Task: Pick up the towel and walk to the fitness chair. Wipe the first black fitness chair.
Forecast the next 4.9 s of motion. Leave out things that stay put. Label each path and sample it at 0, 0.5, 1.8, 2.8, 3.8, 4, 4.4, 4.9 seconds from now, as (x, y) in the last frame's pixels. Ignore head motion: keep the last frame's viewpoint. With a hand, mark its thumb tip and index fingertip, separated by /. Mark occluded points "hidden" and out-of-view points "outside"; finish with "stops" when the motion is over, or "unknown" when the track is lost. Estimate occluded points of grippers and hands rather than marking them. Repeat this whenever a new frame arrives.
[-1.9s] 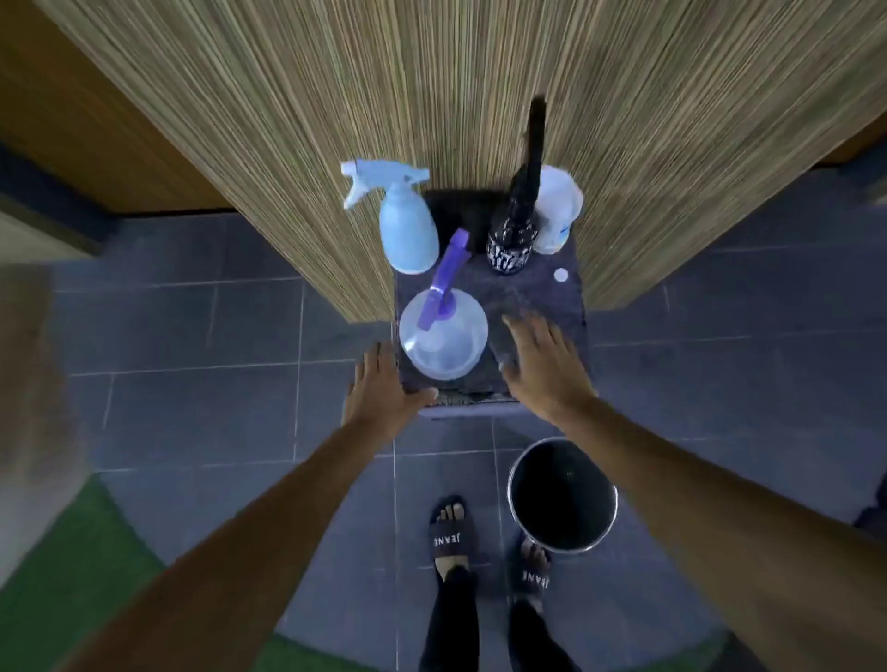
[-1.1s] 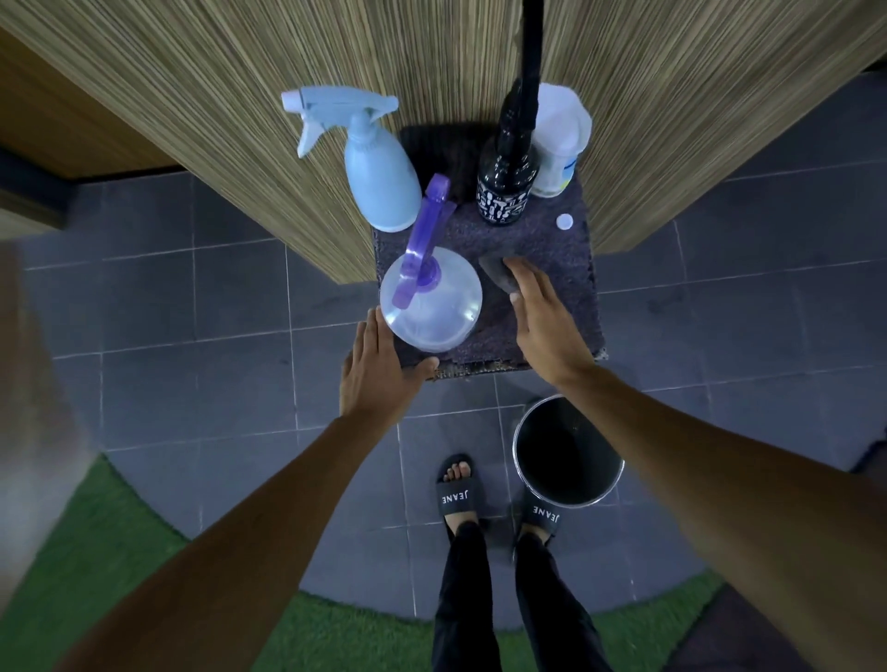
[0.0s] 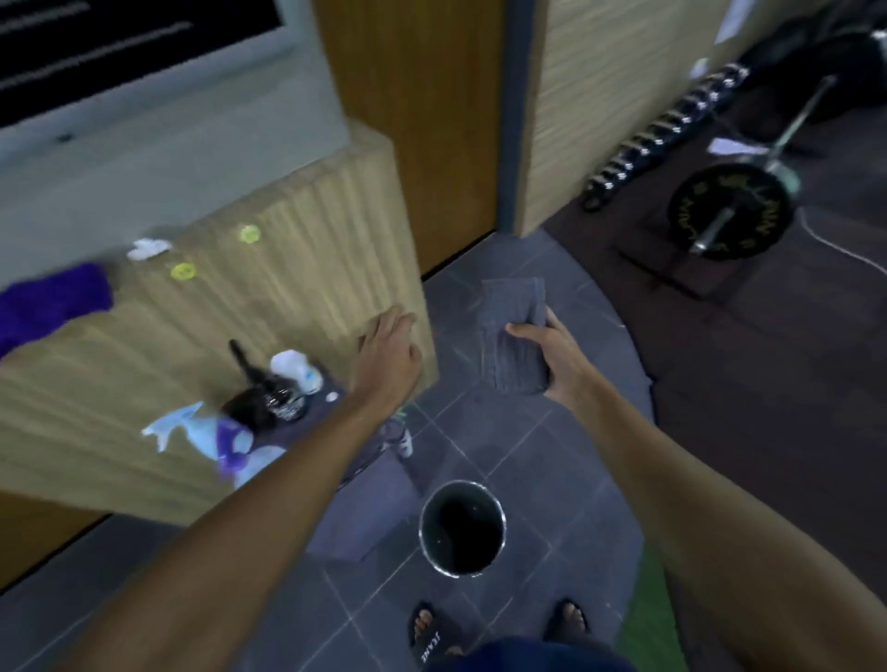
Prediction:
gray folded towel: (511, 335) outside outside outside outside outside outside outside
left hand: (418, 342)/(420, 312) (839, 349)/(850, 324) outside outside outside outside outside outside
right hand: (518, 328)/(520, 308) outside outside outside outside outside outside outside

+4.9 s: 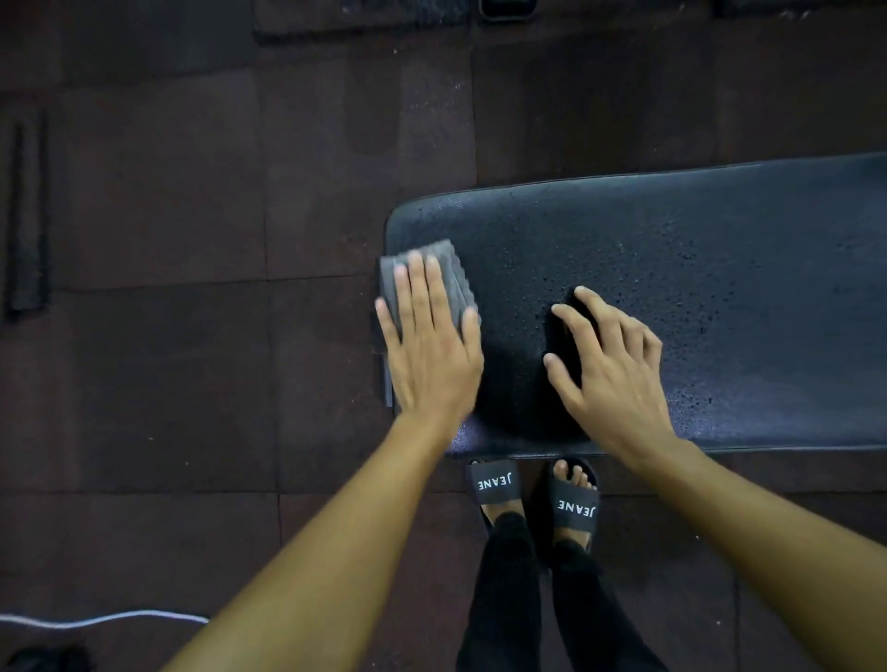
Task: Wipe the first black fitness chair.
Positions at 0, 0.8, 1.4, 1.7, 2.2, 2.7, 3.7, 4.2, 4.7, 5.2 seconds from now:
gray folded towel: (428, 298) (490, 247) (568, 321) (555, 253) (623, 379) (587, 308) (776, 292) (798, 326) (726, 211) (853, 239)
left hand: (459, 311)/(422, 264) (508, 252)/(477, 204) (589, 332)/(560, 278) (580, 242)/(542, 199) (643, 383)/(624, 331) (618, 303)/(584, 259) (806, 276)/(778, 224) (835, 324)/(805, 270) (751, 203)/(715, 157) outside/(858, 177)
right hand: (555, 355)/(566, 308) (645, 307)/(663, 257) (707, 295)/(720, 247) (727, 299)/(753, 245) (729, 302)/(755, 248) (738, 301)/(755, 247) outside outside outside outside

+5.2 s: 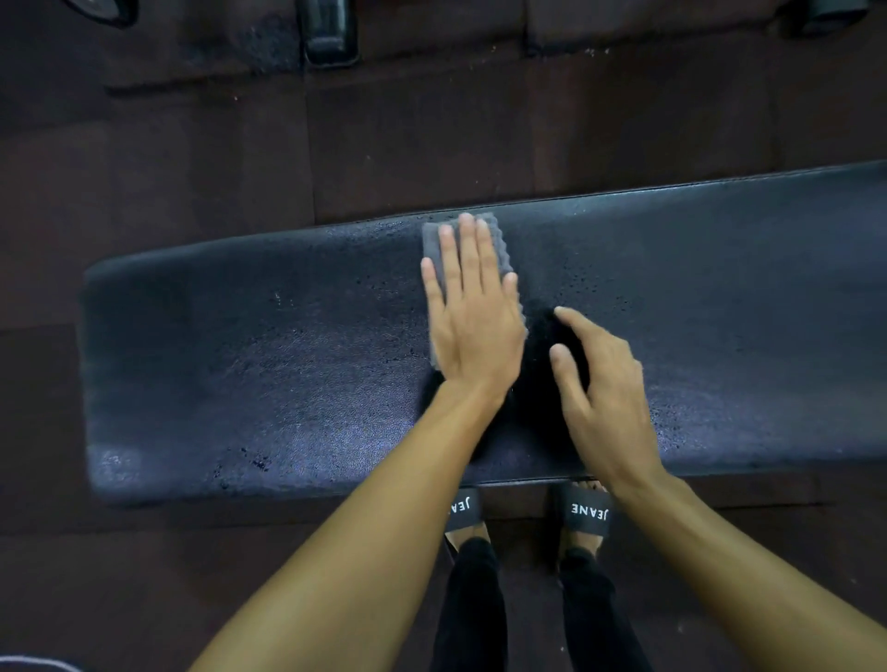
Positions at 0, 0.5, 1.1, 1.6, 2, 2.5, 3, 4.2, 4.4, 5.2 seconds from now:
gray folded towel: (471, 284) (475, 274) (647, 315) (530, 307) (703, 237) (676, 406) (695, 224) (806, 292) outside outside
left hand: (503, 271)/(469, 227) (379, 281)/(356, 241) (431, 323)/(414, 278) (432, 318)/(418, 273) (517, 330)/(501, 283) (525, 327)/(505, 278) (595, 334)/(580, 281) (655, 316)/(631, 275) (731, 309)/(710, 263) (874, 238)/(852, 188)
right hand: (561, 351)/(559, 311) (419, 262)/(441, 211) (598, 316)/(620, 266) (486, 315)/(481, 270) (662, 228)/(670, 180) (610, 402)/(612, 352) (653, 220)/(651, 174) (759, 292)/(753, 244) (859, 327)/(867, 274) outside

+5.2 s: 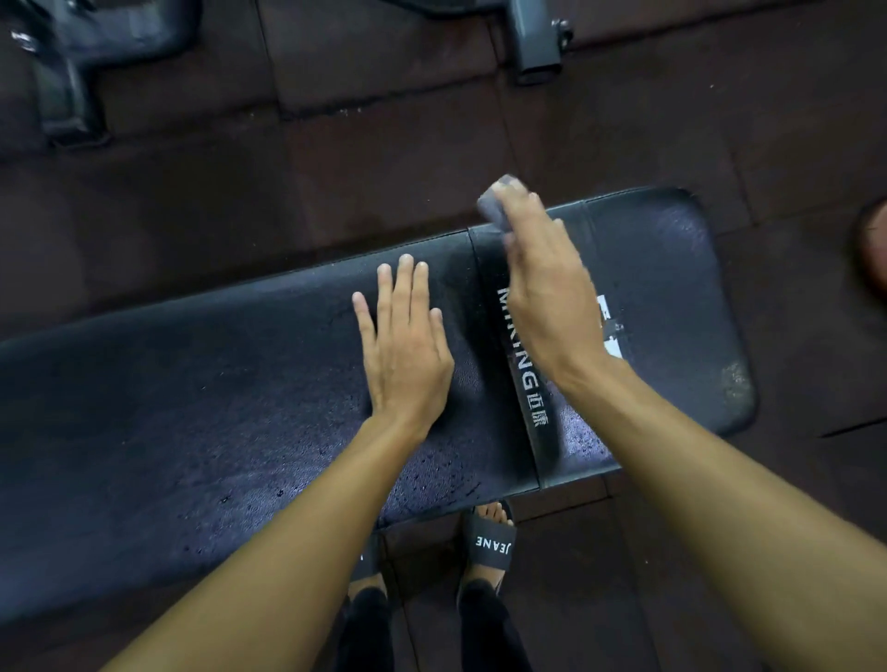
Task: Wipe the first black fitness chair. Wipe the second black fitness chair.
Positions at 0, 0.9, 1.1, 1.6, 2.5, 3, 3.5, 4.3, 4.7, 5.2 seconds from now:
gray folded towel: (520, 229) (721, 284) (738, 369) (598, 433) (604, 362) hidden hidden hidden hidden hidden
left hand: (427, 310)/(410, 266) (531, 336)/(522, 287) (531, 338)/(521, 289) (529, 333)/(521, 286) (459, 341)/(465, 302) unknown
right hand: (516, 240)/(501, 187) (696, 280)/(717, 240) (704, 351)/(732, 314) (552, 435)/(572, 390) (625, 315)/(606, 290) unknown

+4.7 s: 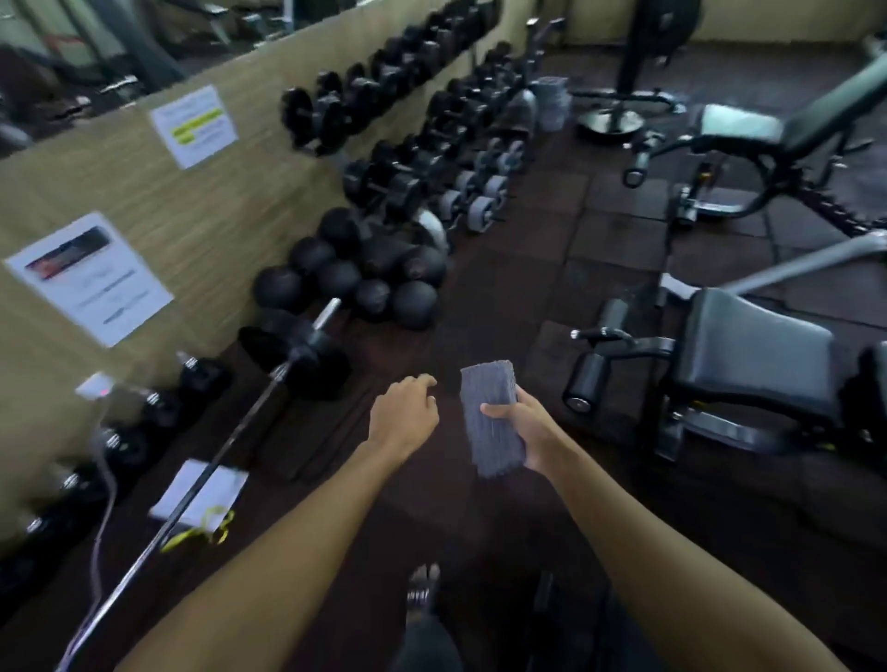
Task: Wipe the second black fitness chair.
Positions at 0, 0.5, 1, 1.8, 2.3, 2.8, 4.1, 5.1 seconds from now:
gray folded towel: (492, 417) (645, 356) (748, 341) (720, 350) (704, 358) (698, 328) (724, 354) (800, 351)
left hand: (433, 390)/(438, 376) (613, 311)/(624, 308) (725, 312)/(726, 314) (711, 339)/(703, 339) (710, 358)/(696, 343) (704, 319)/(684, 310) (734, 357)/(725, 339) (814, 355)/(809, 338)
right hand: (486, 409)/(484, 387) (639, 347)/(650, 336) (748, 338)/(748, 326) (740, 357)/(730, 344) (749, 354)/(756, 344) (772, 330)/(777, 328) (805, 349)/(819, 346) (831, 366)/(829, 358)

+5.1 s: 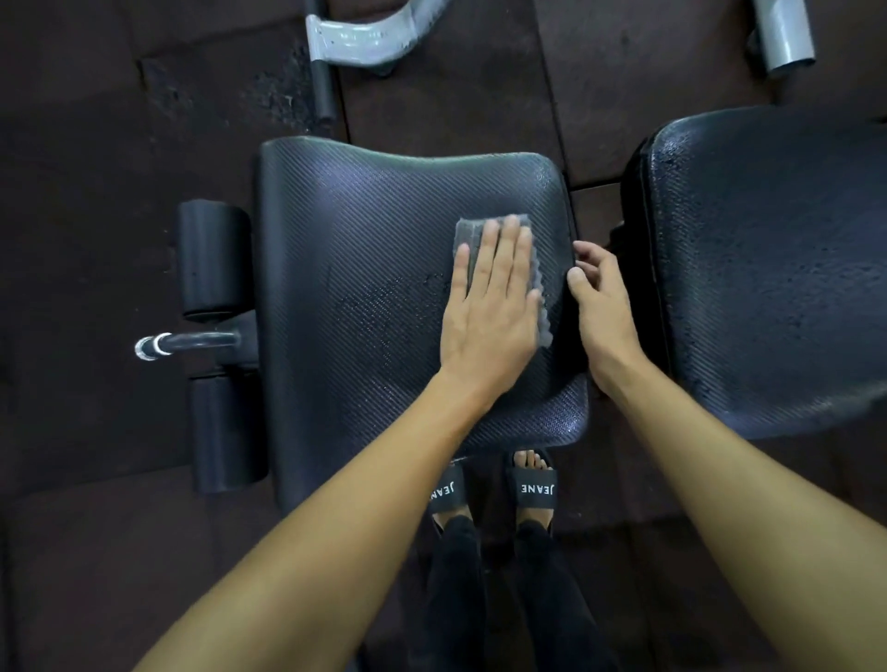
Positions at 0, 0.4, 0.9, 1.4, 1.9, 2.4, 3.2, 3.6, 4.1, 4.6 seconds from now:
gray folded towel: (500, 283) (367, 301) (368, 299) (518, 308) (424, 409) (492, 342) (569, 304) (835, 262) (810, 262) (794, 194)
left hand: (528, 288)/(512, 231) (387, 293)/(352, 242) (302, 337)/(284, 295) (302, 349)/(282, 306) (297, 346)/(284, 302) (300, 353)/(281, 305) (452, 312)/(457, 263) (740, 241)/(739, 194) (785, 266)/(763, 227) (844, 190)/(814, 137)
right hand: (573, 277)/(568, 251) (574, 276)/(568, 251) (350, 305)/(357, 255) (488, 305)/(494, 253) (379, 426)/(380, 377) (464, 344)/(454, 297) (576, 287)/(568, 248) (852, 234)/(829, 193) (842, 228)/(805, 202) (886, 170)/outside

